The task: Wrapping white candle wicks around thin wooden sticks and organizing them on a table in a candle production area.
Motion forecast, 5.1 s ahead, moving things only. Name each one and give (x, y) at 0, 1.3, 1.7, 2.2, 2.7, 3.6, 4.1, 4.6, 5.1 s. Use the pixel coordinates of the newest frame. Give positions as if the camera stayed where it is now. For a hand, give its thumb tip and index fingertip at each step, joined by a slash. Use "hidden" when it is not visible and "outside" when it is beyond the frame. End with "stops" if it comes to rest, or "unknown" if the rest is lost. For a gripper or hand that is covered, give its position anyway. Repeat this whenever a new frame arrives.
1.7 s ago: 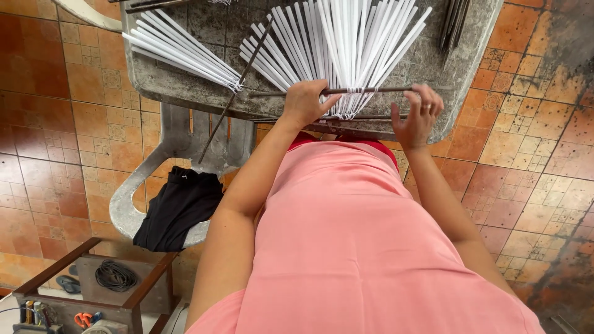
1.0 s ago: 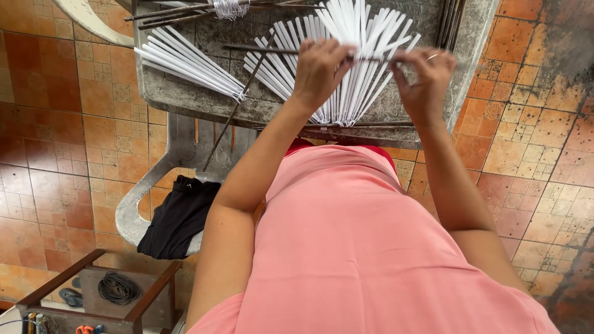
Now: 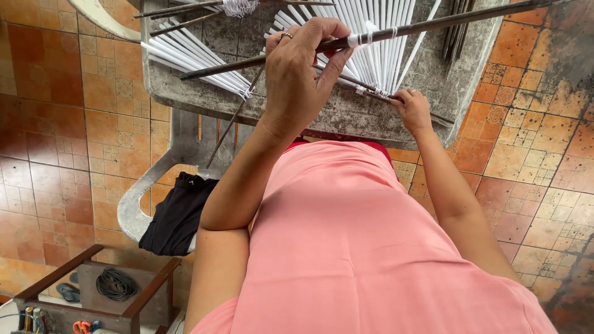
wooden stick with white candles: (364, 39) (326, 20) (307, 28) (307, 25) (326, 28) (402, 28) (400, 14) outside outside
wooden stick with white candles: (381, 94) outside outside outside outside (588, 37) outside outside outside
left hand: (351, 45)/(346, 38) (312, 28)/(291, 23) (292, 38)/(271, 41) (293, 32)/(271, 35) (312, 31)/(300, 37) (359, 58)/(355, 43) (361, 52)/(351, 39) (383, 33)/(376, 19) (369, 40)/(364, 27)
right hand: (392, 100)/(396, 96) outside outside outside outside (526, 106)/(527, 101) (500, 9)/(509, 1) (450, 6)/outside (483, 16)/(484, 5)

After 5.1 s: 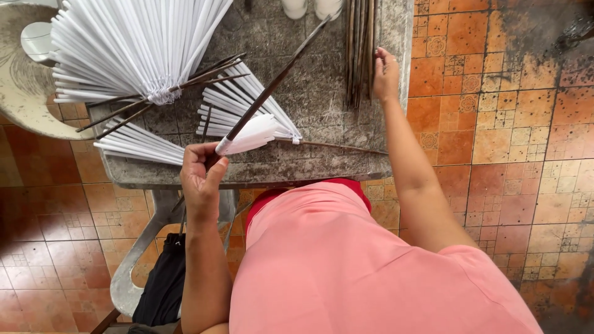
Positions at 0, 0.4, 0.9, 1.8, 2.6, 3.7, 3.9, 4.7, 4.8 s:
wooden stick with white candles: (249, 116) (209, 152) (182, 172) (219, 152) (213, 151) (149, 209) (149, 200) (143, 184) (145, 184)
wooden stick with white candles: (296, 140) (296, 140) (296, 140) (296, 140) (296, 140) (308, 115) (328, 132) (292, 135) (294, 141)
left hand: (221, 160)/(217, 148) (190, 184)/(186, 171) (164, 201)/(159, 187) (193, 191)/(188, 177) (189, 186)/(183, 172) (140, 219)/(122, 217) (138, 211)/(122, 211) (138, 190)/(117, 192) (135, 192)/(116, 192)
right hand: (378, 59)/(378, 48) (367, 85)/(375, 72) (372, 95)/(380, 79) (342, 112)/(369, 73) (316, 143)/(323, 124) (315, 130)/(330, 120) (335, 143)/(349, 143) (299, 143)/(303, 134) (302, 148)/(303, 142)

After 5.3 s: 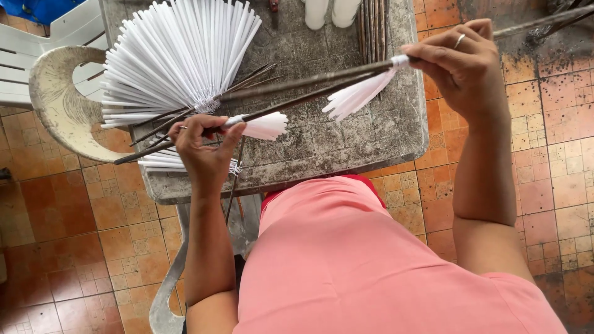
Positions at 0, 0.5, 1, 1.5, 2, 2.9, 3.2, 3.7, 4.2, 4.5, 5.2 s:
wooden stick with white candles: (255, 115) (258, 117) (260, 118) (267, 117) (283, 113) (332, 119) (348, 113) (350, 112) (366, 106) (395, 98) (372, 76)
wooden stick with white candles: (399, 61) (419, 53) (401, 68) (393, 71) (397, 50) (417, 58) (417, 71) (352, 111) (397, 99) (442, 79) (523, 25)
left hand: (243, 125)/(225, 124) (248, 126)/(228, 127) (254, 125)/(238, 127) (263, 124)/(245, 126) (267, 123)/(254, 127) (324, 137)/(323, 137) (338, 131)/(332, 131) (348, 122)/(337, 126) (359, 125)/(351, 129) (387, 116)/(383, 112) (370, 94)/(359, 95)
right hand: (408, 59)/(406, 49) (426, 52)/(426, 47) (408, 64)/(405, 57) (409, 69)/(394, 59) (396, 66)/(402, 54) (411, 60)/(419, 56) (406, 75)/(415, 69) (356, 118)/(358, 117) (417, 96)/(423, 88) (456, 75)/(460, 66) (503, 51)/(499, 58)

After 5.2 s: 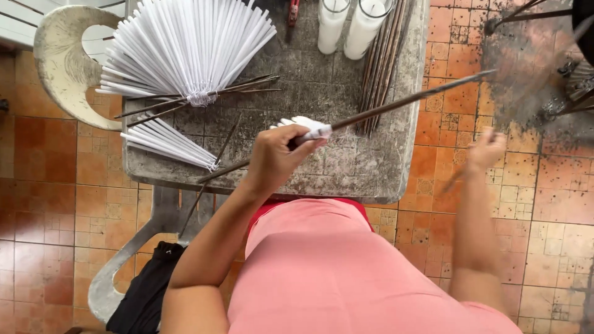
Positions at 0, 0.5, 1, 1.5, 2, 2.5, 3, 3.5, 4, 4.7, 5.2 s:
wooden stick with white candles: (329, 128) (310, 112) (299, 128) (201, 183) (117, 241) (76, 220) (139, 147) (205, 124) (211, 131) (200, 131) (208, 130)
wooden stick with white candles: (510, 111) (394, 66) hidden hidden hidden hidden hidden hidden hidden hidden hidden
wooden stick with white candles: (213, 166) (213, 166) (213, 166) (213, 166) (212, 168) (158, 118) (306, 114) (281, 139) (252, 158) (231, 160) (240, 156)
left hand: (323, 144)/(314, 142) (303, 125)/(295, 128) (291, 139)/(286, 138) (199, 193)/(193, 189) (114, 250)/(110, 247) (79, 239)/(63, 237) (152, 165)/(146, 165) (247, 159)/(234, 129) (242, 165)/(237, 160) (231, 165)/(225, 162) (238, 166)/(234, 157)
right hand: (490, 129)/(485, 134) (384, 90)/(394, 74) (377, 97)/(393, 78) (275, 135)/(263, 129) (218, 163)/(216, 161) (160, 129)/(160, 115) (307, 124)/(313, 119) (283, 147)/(283, 140) (269, 163)/(273, 165) (241, 168)/(229, 149) (247, 171)/(244, 158)

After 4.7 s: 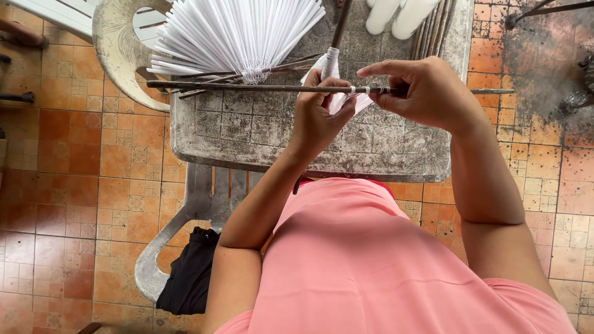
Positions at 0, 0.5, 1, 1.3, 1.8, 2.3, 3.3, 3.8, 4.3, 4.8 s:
wooden stick with white candles: (330, 60) (334, 62) (328, 66) (333, 69) (334, 71) (333, 105) (315, 120) (322, 117) (364, 101) (317, 75)
wooden stick with white candles: (360, 90) (366, 87) (360, 77) (367, 74) (361, 93) (397, 87) (426, 61) (420, 66) (373, 103) (409, 98)
left hand: (354, 97)/(353, 93) (361, 98)/(356, 90) (347, 104)/(342, 98) (346, 103)/(345, 89) (353, 107)/(351, 103) (324, 125)/(324, 115) (303, 128)/(297, 128) (318, 123)/(306, 121) (363, 118)/(357, 122) (316, 87)/(307, 99)
right hand: (371, 97)/(360, 77) (374, 101)/(369, 90) (381, 86)/(392, 86) (385, 84)/(402, 85) (380, 91)/(380, 89) (438, 43)/(435, 47) (475, 21)/(461, 22) (436, 67)/(422, 48) (382, 108)/(374, 101) (440, 108)/(423, 103)

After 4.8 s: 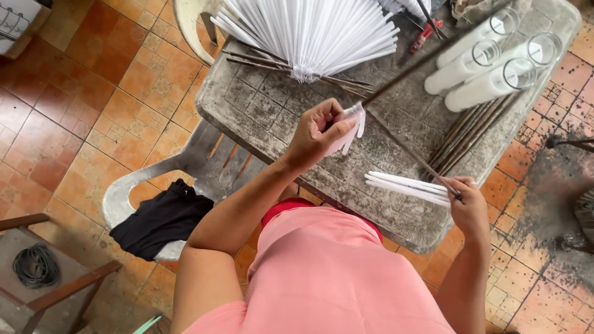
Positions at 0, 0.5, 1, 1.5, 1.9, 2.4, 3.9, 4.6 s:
wooden stick with white candles: (357, 109) (323, 6) (307, 63) (312, 78) (306, 77) stops
wooden stick with white candles: (427, 169) (456, 151) (442, 112) (427, 119) (362, 128) (358, 149) (293, 111) (306, 118)
left hand: (351, 123)/(337, 129) outside (307, 56)/(299, 54) (304, 73)/(303, 64) (359, 163)/(378, 131) (281, 173)/(284, 163) (252, 85)/(245, 69) (342, 136)/(342, 130)
right hand: (450, 192)/(437, 180) (437, 144)/(430, 141) (430, 110)/(429, 106) (419, 125)/(421, 118) (378, 150)/(377, 142) (357, 136)/(356, 135) (307, 135)/(312, 119) (354, 187)/(358, 176)

